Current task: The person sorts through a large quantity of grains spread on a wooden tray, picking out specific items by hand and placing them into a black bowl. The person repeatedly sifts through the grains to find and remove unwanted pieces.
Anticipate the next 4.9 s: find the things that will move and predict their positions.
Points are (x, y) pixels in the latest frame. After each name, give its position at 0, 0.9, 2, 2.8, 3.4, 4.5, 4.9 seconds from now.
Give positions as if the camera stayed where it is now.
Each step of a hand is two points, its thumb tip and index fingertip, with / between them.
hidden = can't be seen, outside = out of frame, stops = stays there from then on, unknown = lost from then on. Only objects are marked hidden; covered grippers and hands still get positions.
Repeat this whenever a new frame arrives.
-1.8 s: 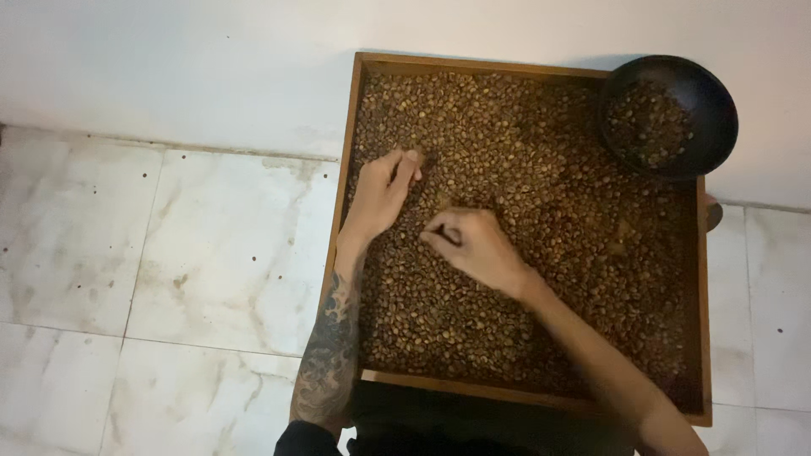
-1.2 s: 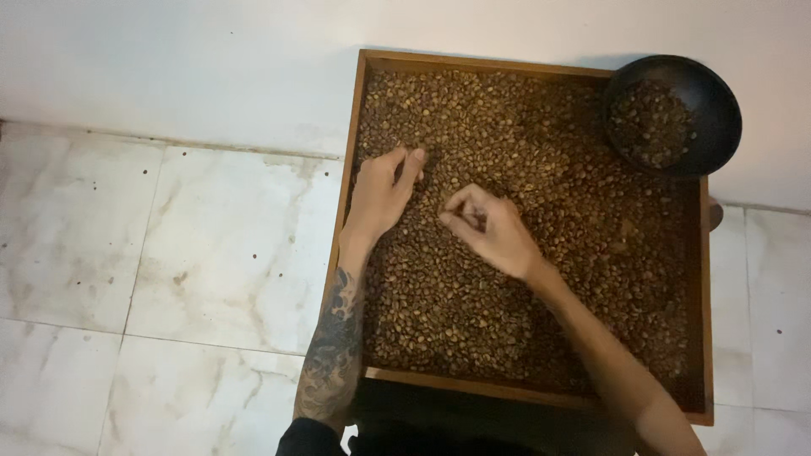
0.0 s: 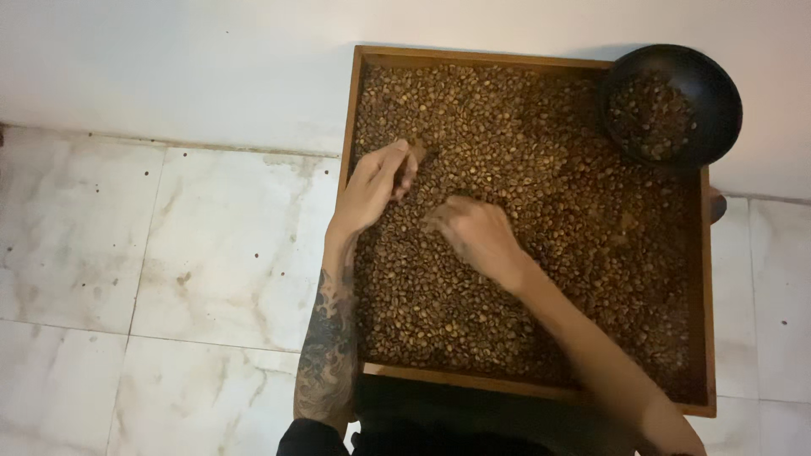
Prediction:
left hand: (401, 142)/(417, 178) (407, 199)/(403, 192) (428, 216)/(434, 209) (414, 164)/(418, 196) (438, 155)/(421, 189) (448, 145)/(451, 136) (455, 154)/(455, 147)
right hand: (435, 219)/(437, 224) (422, 215)/(428, 201) (496, 185)/(498, 189) (448, 221)/(444, 219) (432, 220)/(436, 218) (564, 185)/(561, 152) (499, 279)/(511, 199)

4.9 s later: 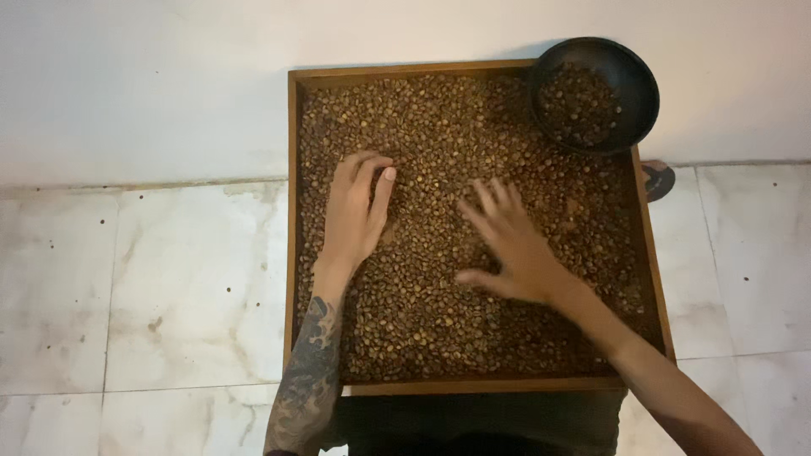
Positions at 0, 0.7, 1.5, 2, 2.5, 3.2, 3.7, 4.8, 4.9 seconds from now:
left hand: (390, 168)/(393, 161) (371, 179)/(368, 172) (376, 180)/(373, 177) (366, 167)/(358, 163) (358, 169)/(353, 163) (330, 158)/(330, 156) (352, 170)/(348, 164) (368, 251)/(371, 237) (370, 249)/(368, 244)
right hand: (454, 282)/(455, 203) (422, 176)/(424, 133) (436, 236)/(441, 231) (373, 377)/(384, 337) (399, 216)/(400, 191) (335, 324)/(324, 286) (443, 178)/(448, 131) (409, 218)/(425, 230) (419, 217)/(427, 216)

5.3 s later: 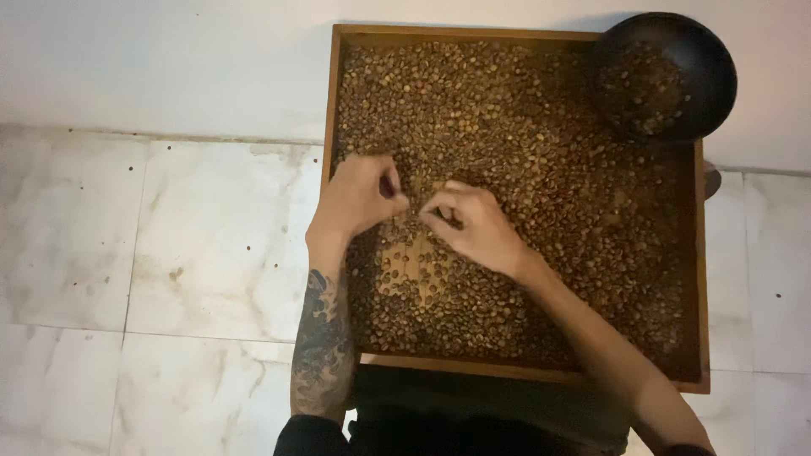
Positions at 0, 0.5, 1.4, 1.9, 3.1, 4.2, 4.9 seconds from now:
left hand: (402, 199)/(396, 197) (394, 170)/(393, 163) (471, 180)/(490, 148) (439, 209)/(444, 205) (458, 203)/(471, 192) (482, 181)/(474, 130) (435, 134)/(424, 111)
right hand: (429, 215)/(425, 213) (424, 208)/(430, 208) (493, 146)/(461, 178) (454, 219)/(452, 212) (574, 123)/(550, 134) (658, 47)/(655, 29) (411, 296)/(405, 230)

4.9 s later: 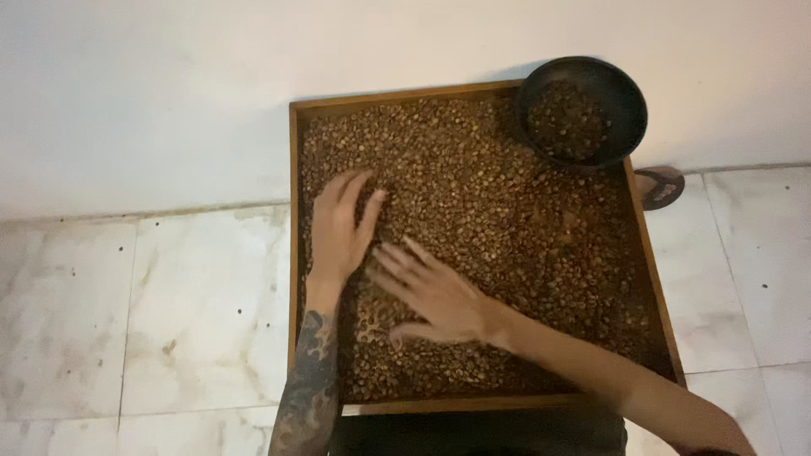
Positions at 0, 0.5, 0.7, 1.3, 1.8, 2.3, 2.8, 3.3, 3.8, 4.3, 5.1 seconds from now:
left hand: (383, 188)/(373, 168) (503, 272)/(497, 209) (514, 294)/(517, 242) (386, 193)/(369, 155) (394, 202)/(387, 179) (423, 230)/(421, 220) (410, 216)/(405, 217) (401, 206)/(409, 189) (402, 206)/(407, 194) (414, 209)/(422, 196) (431, 213)/(442, 196)
right hand: (383, 340)/(372, 277) (503, 167)/(489, 155) (510, 182)/(499, 168) (387, 395)/(351, 345) (453, 230)/(452, 192) (445, 226)/(447, 225) (491, 209)/(472, 197) (443, 223)/(446, 226) (428, 233)/(427, 230) (465, 207)/(457, 206) (458, 211)/(454, 217)

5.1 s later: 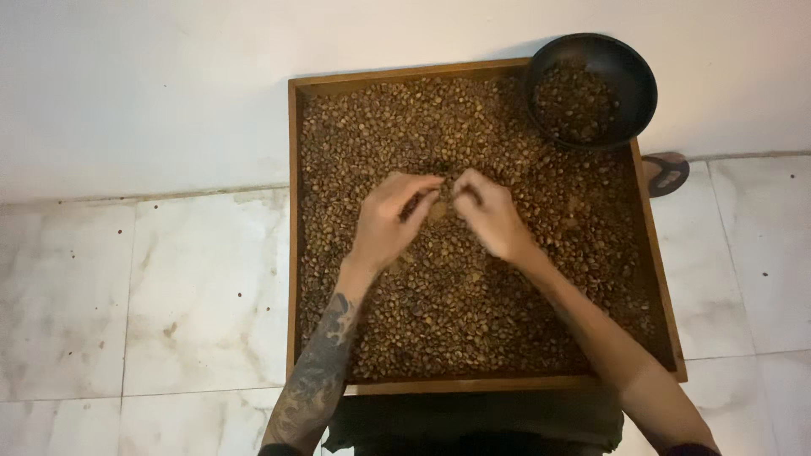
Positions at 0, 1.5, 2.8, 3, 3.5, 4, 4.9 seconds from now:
left hand: (433, 195)/(445, 177) (385, 178)/(383, 160) (424, 170)/(410, 162) (419, 174)/(411, 174) (403, 175)/(417, 172) (448, 219)/(447, 210) (440, 223)/(443, 218)
right hand: (460, 193)/(456, 200) (398, 297)/(391, 257) (467, 193)/(471, 184) (457, 190)/(464, 188) (460, 192)/(472, 191) (464, 222)/(463, 215) (478, 219)/(476, 206)

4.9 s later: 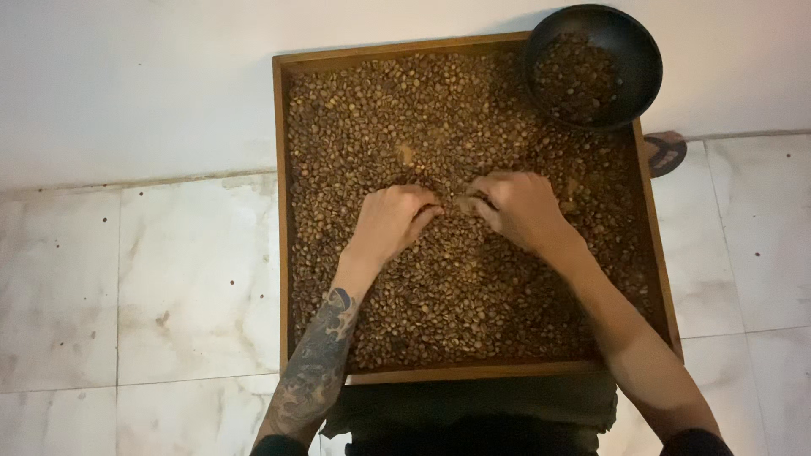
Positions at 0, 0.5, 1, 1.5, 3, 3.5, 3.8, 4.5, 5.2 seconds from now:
left hand: (436, 209)/(439, 203) (409, 188)/(407, 183) (426, 206)/(428, 197) (389, 175)/(403, 186) (434, 228)/(429, 223) (410, 203)/(406, 194) (402, 198)/(401, 193) (399, 193)/(397, 185) (400, 185)/(395, 177)
right hand: (475, 204)/(473, 190) (458, 200)/(451, 188) (443, 203)/(440, 200) (437, 215)/(438, 210) (455, 226)/(455, 219) (439, 249)/(453, 251) (425, 234)/(416, 235) (441, 221)/(424, 229) (443, 230)/(434, 241)

